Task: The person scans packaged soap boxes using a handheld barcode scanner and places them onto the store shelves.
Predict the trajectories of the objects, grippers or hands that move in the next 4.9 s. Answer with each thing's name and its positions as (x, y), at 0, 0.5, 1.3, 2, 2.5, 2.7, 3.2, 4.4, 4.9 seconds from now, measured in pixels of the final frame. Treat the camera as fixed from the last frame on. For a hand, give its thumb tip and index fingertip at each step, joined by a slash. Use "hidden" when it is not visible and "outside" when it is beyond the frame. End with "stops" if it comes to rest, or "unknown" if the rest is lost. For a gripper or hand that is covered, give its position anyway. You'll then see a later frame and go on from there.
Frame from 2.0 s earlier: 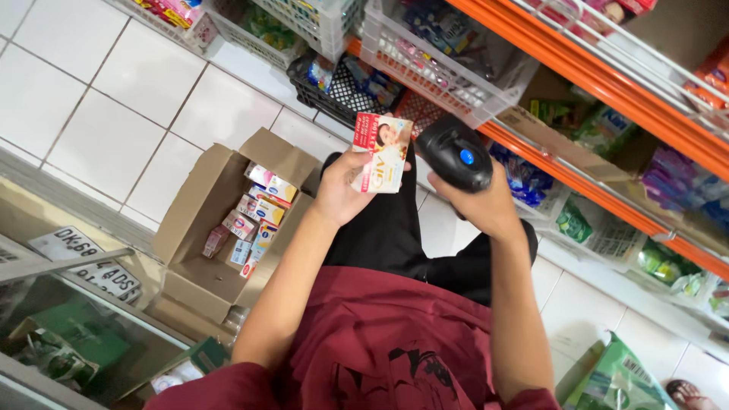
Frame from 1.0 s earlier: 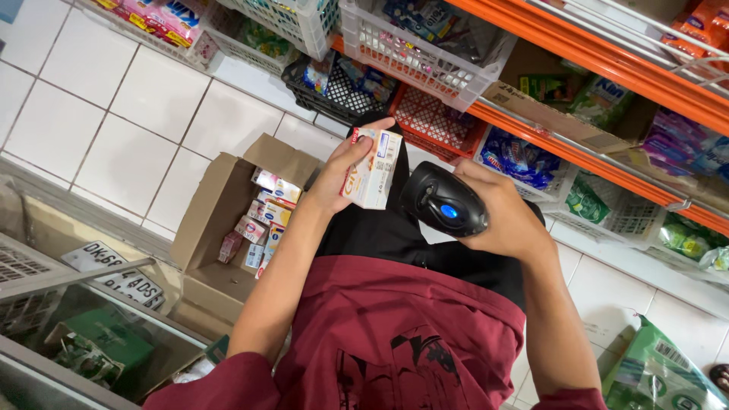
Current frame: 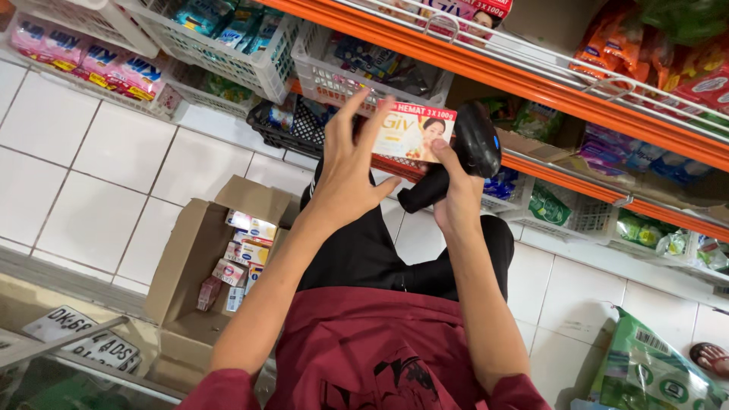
black handheld barcode scanner: (473, 142) (472, 108) (481, 70) (449, 66) (428, 75) (413, 97) (281, 137) (220, 199) (215, 207)
white GIV soap multipack: (412, 133) (407, 86) outside outside outside outside hidden hidden hidden
left hand: (399, 184)/(381, 97) (428, 133)/(367, 44) outside outside outside outside (351, 63)/(327, 36) (235, 275)/(226, 273) (228, 282)/(223, 278)
right hand: (439, 146)/(449, 128) (423, 111)/(453, 82) (443, 68)/(458, 45) (410, 75)/(417, 63) (392, 82)/(409, 57) (375, 92)/(385, 80) (266, 154)/(271, 151) (220, 216)/(224, 213) (214, 222)/(218, 215)

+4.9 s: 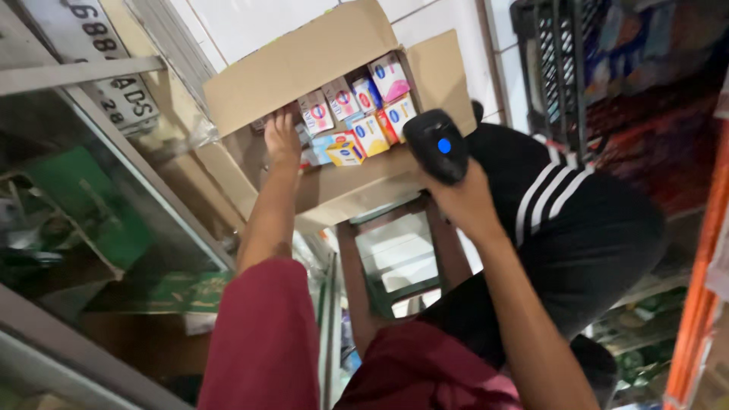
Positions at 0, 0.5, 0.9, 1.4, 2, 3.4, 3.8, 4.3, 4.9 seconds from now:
black handheld barcode scanner: (436, 147) (445, 144) (525, 184) outside outside outside outside outside outside
pink GIV soap multipack: (267, 121) (279, 124) (437, 183) (591, 311) outside outside outside outside outside
left hand: (296, 132)/(291, 118) (292, 159)/(282, 148) (413, 201)/(412, 193) (597, 355)/(592, 286) outside outside outside outside outside
right hand: (419, 171)/(427, 156) (423, 172)/(433, 153) (489, 195)/(489, 186) outside outside outside outside outside outside

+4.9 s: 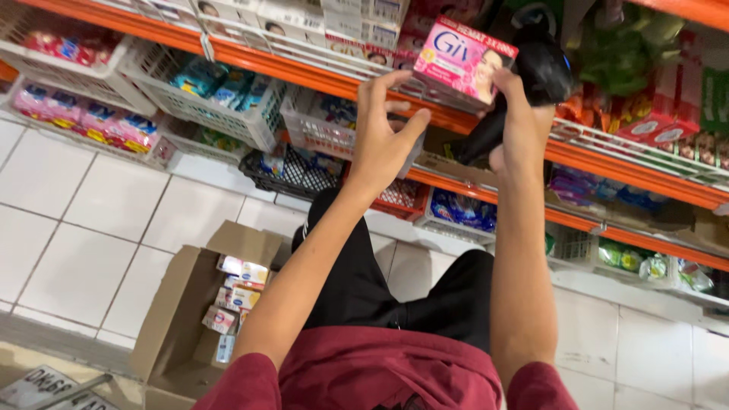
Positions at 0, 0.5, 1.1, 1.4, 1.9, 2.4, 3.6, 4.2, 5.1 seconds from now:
black handheld barcode scanner: (539, 68) (519, 10) (527, 23) (403, 121) (219, 215) (241, 220) (228, 235) (234, 188) (326, 220)
pink GIV soap multipack: (464, 61) (448, 15) (456, 20) stops
red and white Lifebuoy soap box: hidden hidden hidden hidden (243, 265) (243, 265) (250, 267) (190, 225) (264, 205)
left hand: (427, 117)/(408, 74) (395, 31)/outside (411, 63)/(373, 14) (299, 185)/(283, 166) (256, 283)/(243, 286) (273, 270)/(252, 262) (274, 273)/(269, 271) (208, 219)/(198, 207) (260, 187)/(277, 163)
right hand: (500, 74)/(507, 66) (490, 21)/(489, 30) (505, 29)/(510, 33) (381, 136)/(385, 125) (222, 233)/(226, 224) (243, 237)/(247, 231) (231, 249)/(236, 237) (230, 210)/(229, 207) (335, 246)/(330, 219)

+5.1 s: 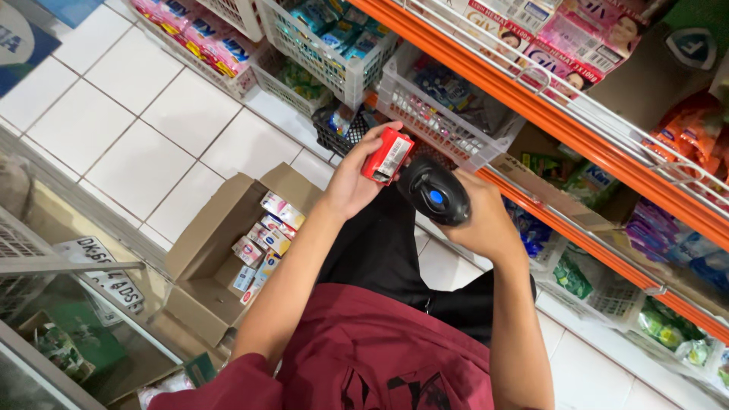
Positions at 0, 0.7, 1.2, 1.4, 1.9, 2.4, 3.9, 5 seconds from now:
black handheld barcode scanner: (434, 190) (426, 159) (314, 172) (299, 176) (301, 178) (305, 174) (404, 87) outside
red and white Lifebuoy soap box: (387, 156) (376, 175) (277, 190) (266, 194) (266, 189) (270, 181) (351, 69) outside
open cardboard box: (237, 253) (237, 253) (248, 253) (254, 252) (250, 227) (221, 196) (189, 141) (189, 141)
left hand: (377, 141)/(398, 124) (362, 195)/(344, 162) (293, 279)/(272, 285) (284, 276)/(279, 289) (261, 259)/(255, 267) (252, 223)/(246, 234) (352, 101)/(359, 98) outside/(319, 19)
right hand: (433, 218)/(439, 190) (396, 179)/(403, 164) (299, 190)/(306, 186) (288, 195)/(293, 191) (290, 196)/(296, 192) (292, 189)/(299, 186) (369, 102)/(376, 97) (365, 20)/(381, 28)

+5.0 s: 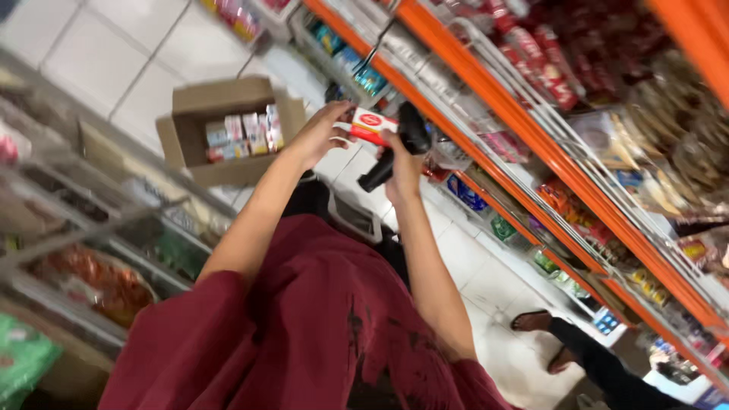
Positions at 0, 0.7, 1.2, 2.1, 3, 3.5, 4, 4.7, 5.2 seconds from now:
black handheld barcode scanner: (411, 129) (346, 134) (355, 120) (310, 97) (318, 81) (265, 53) (272, 66) (265, 127) (278, 145)
red and white Lifebuoy soap box: (372, 126) (315, 133) (326, 124) (281, 94) (288, 79) (237, 57) (237, 59) (256, 174) (286, 184)
left hand: (346, 117)/(355, 122) (290, 139)/(303, 135) (312, 124)/(320, 127) (272, 90)/(282, 95) (276, 82)/(287, 83) (243, 79)/(245, 47) (241, 80)/(232, 42) (265, 172)/(252, 172) (290, 181)/(279, 182)
right hand: (387, 142)/(395, 141) (323, 135)/(329, 135) (330, 123)/(339, 123) (289, 95)/(293, 98) (294, 87)/(300, 88) (241, 63)/(252, 65) (248, 77)/(258, 76) (260, 140)/(264, 140) (277, 156)/(285, 155)

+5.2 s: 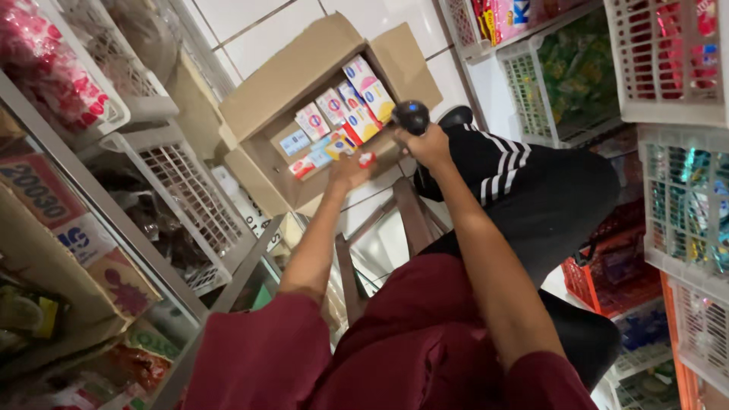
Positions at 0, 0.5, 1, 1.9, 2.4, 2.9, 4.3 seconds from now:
black handheld barcode scanner: (410, 117) (393, 155) (398, 178) (397, 135) (512, 131) (626, 277) outside
red and white Lifebuoy soap box: (366, 161) (352, 147) (347, 159) hidden hidden hidden hidden
white Lervia soap box: (312, 122) (312, 122) (312, 122) (328, 102) (572, 103) outside outside
left hand: (374, 164)/(357, 148) (368, 156)/(351, 143) (349, 152)/(339, 152) (343, 143)/(335, 134) (407, 86)/(444, 93) (554, 185)/(590, 165) outside
right hand: (397, 134)/(405, 137) (390, 170)/(401, 153) (408, 191)/(407, 168) (390, 152)/(399, 143) (473, 153)/(487, 135) (581, 282)/(614, 273) outside

